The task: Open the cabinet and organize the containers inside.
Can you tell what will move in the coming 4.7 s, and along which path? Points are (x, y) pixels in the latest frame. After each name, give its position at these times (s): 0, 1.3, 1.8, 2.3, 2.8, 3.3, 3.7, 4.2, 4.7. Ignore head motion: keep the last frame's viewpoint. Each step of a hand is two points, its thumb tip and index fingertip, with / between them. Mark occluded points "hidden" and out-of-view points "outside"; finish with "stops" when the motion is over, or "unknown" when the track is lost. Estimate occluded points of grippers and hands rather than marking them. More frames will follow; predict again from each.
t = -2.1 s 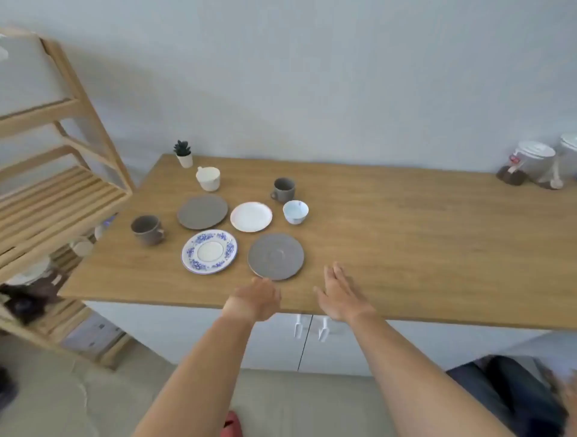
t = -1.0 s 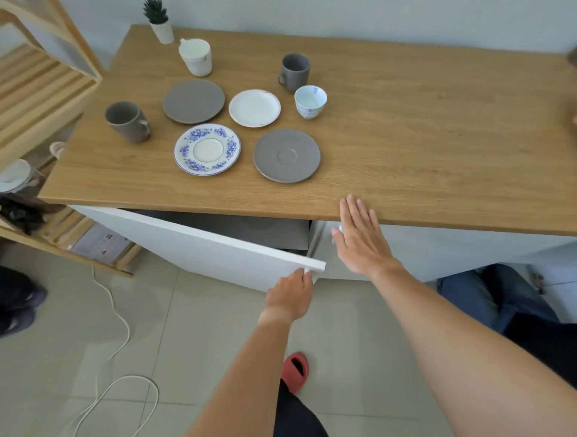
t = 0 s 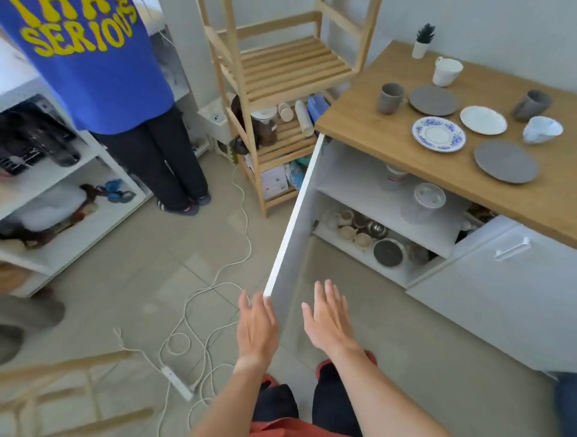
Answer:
white cabinet door: (293, 230) (288, 182) stops
clear lidded container with red band label: (395, 177) (395, 177) (395, 177) (390, 170) (359, 157) (354, 153) stops
clear container with white lid: (424, 203) (424, 203) (424, 203) (414, 191) (393, 183) (384, 178) (356, 168) (341, 164) (341, 166)
left hand: (265, 297)/(272, 305) (352, 218)/(345, 206) (391, 191)/(398, 171) (386, 165)/(397, 158) (346, 158)/(360, 143) (347, 168)/(355, 147) (335, 209)/(337, 195) (328, 205)/(331, 191) (330, 201)/(330, 194)
right hand: (308, 299)/(321, 277) (394, 222)/(410, 214) (411, 204)/(431, 194) (407, 197)/(422, 187) (388, 191)/(401, 179) (383, 192)/(392, 174) (366, 186)/(364, 164) (349, 182)/(349, 157) (398, 159)/(408, 155)

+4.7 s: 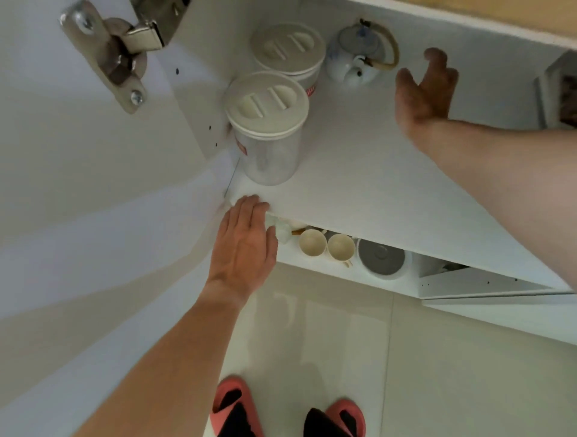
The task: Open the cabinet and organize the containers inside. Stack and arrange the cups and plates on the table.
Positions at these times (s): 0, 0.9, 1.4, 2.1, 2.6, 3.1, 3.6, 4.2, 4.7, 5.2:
porcelain teapot: (358, 54) (325, 38) (334, 41) hidden hidden hidden hidden hidden hidden hidden
left hand: (267, 228)/(261, 206) (277, 233)/(263, 199) (274, 219)/(261, 188) (266, 290)/(237, 227) unknown
right hand: (406, 71)/(424, 57) (314, 46)/(320, 47) (330, 106)/(348, 80) (353, 248)/(373, 204) unknown

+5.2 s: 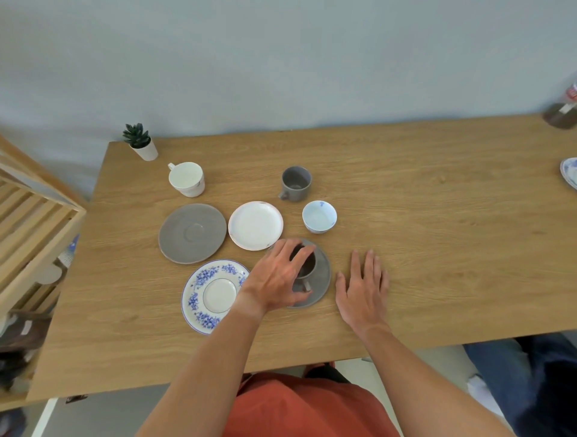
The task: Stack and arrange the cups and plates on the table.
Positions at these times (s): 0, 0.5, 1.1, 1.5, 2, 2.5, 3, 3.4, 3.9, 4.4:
gray mug: (296, 183) (296, 183) (296, 183) (296, 183) (296, 183) (296, 183) (291, 179) (267, 176) (165, 221) (160, 222)
blue and white teacup: (319, 216) (319, 216) (304, 211) (229, 228) (201, 279) stops
left hand: (309, 289)/(310, 248) (302, 286)/(293, 234) (244, 308)/(215, 271) (227, 302)/(185, 276) (223, 314)/(181, 261) (168, 263)/(153, 253) (163, 232)/(159, 224) (149, 232)/(150, 222) (139, 241)/(137, 230) (130, 229)/(135, 231)
right hand: (342, 274)/(358, 253) (332, 238)/(348, 224) (292, 227)/(304, 198) (222, 251)/(224, 214) (206, 297)/(188, 259) (231, 233)/(226, 205) (279, 191)/(294, 173) (261, 188)/(261, 164) (168, 235)/(158, 230) (163, 228)/(152, 216)

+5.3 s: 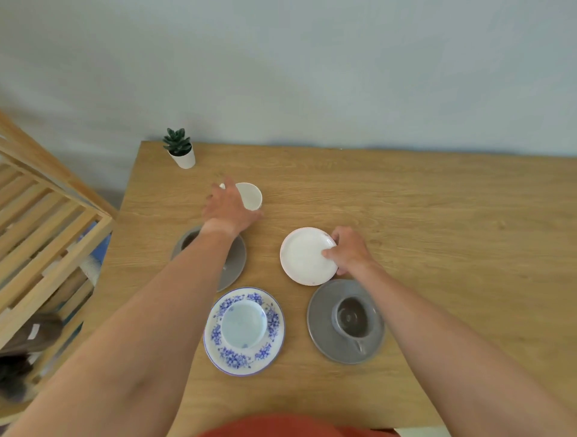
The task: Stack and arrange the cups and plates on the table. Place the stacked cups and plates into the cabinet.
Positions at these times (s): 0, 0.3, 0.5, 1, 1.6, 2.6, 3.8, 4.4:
gray mug: (352, 319) (352, 319) (352, 319) (352, 319) (352, 319) (357, 387) outside (268, 357)
gray saucer: (345, 323) (345, 323) (345, 323) (345, 323) (345, 323) (350, 387) outside (267, 359)
white teacup: (247, 197) (283, 208) (303, 221) (326, 238) stops
white saucer: (308, 256) (316, 245) (320, 247) (330, 252) (321, 250) stops
left hand: (263, 211)/(227, 180) (301, 223)/(272, 195) (316, 241)/(296, 204) (338, 267)/(315, 215) (313, 300)/(307, 279) (326, 409)/(311, 371) outside/(253, 435) (252, 373)/(244, 352)
right hand: (327, 253)/(330, 245) (332, 246)/(343, 240) (334, 246)/(344, 240) (355, 247)/(351, 250) (369, 292)/(368, 264) (380, 396)/(382, 358) outside/(306, 412) (283, 363)/(285, 349)

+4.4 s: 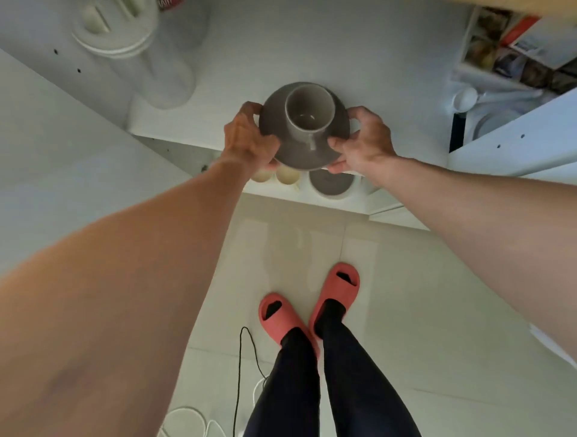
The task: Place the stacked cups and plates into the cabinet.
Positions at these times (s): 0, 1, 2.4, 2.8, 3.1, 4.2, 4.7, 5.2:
gray mug: (309, 112) (304, 24) stops
gray saucer: (304, 126) (301, 42) stops
blue floral saucer: outside outside outside outside hidden (204, 255) (262, 137) (273, 123)
blue and white teacup: outside outside outside outside hidden (226, 234) (273, 126) (280, 113)
left hand: (275, 146)/(266, 113) (248, 67)/(242, 51) outside outside outside (175, 265)/(196, 212) (241, 148)/(253, 119) (258, 137)/(261, 110)
right hand: (330, 144)/(339, 121) (343, 74)/(343, 88) unknown

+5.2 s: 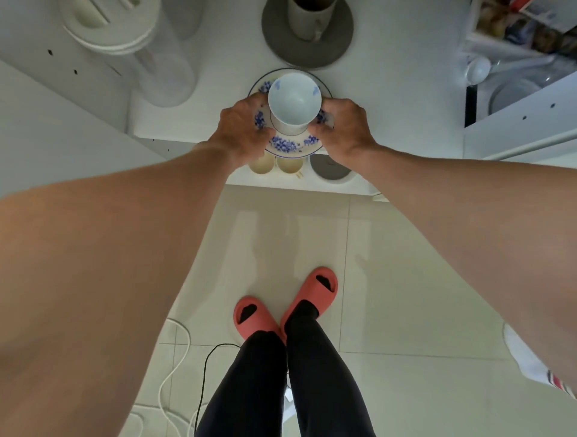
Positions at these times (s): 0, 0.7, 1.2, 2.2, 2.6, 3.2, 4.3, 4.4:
blue floral saucer: (290, 114) (278, 87) (287, 95) stops
blue and white teacup: (294, 102) (282, 74) (286, 81) stops
left hand: (274, 130)/(272, 101) (254, 99)/(250, 67) (246, 107)/(228, 70) unknown
right hand: (314, 128)/(313, 126) (298, 99)/(310, 62) (316, 113)/(339, 85) unknown

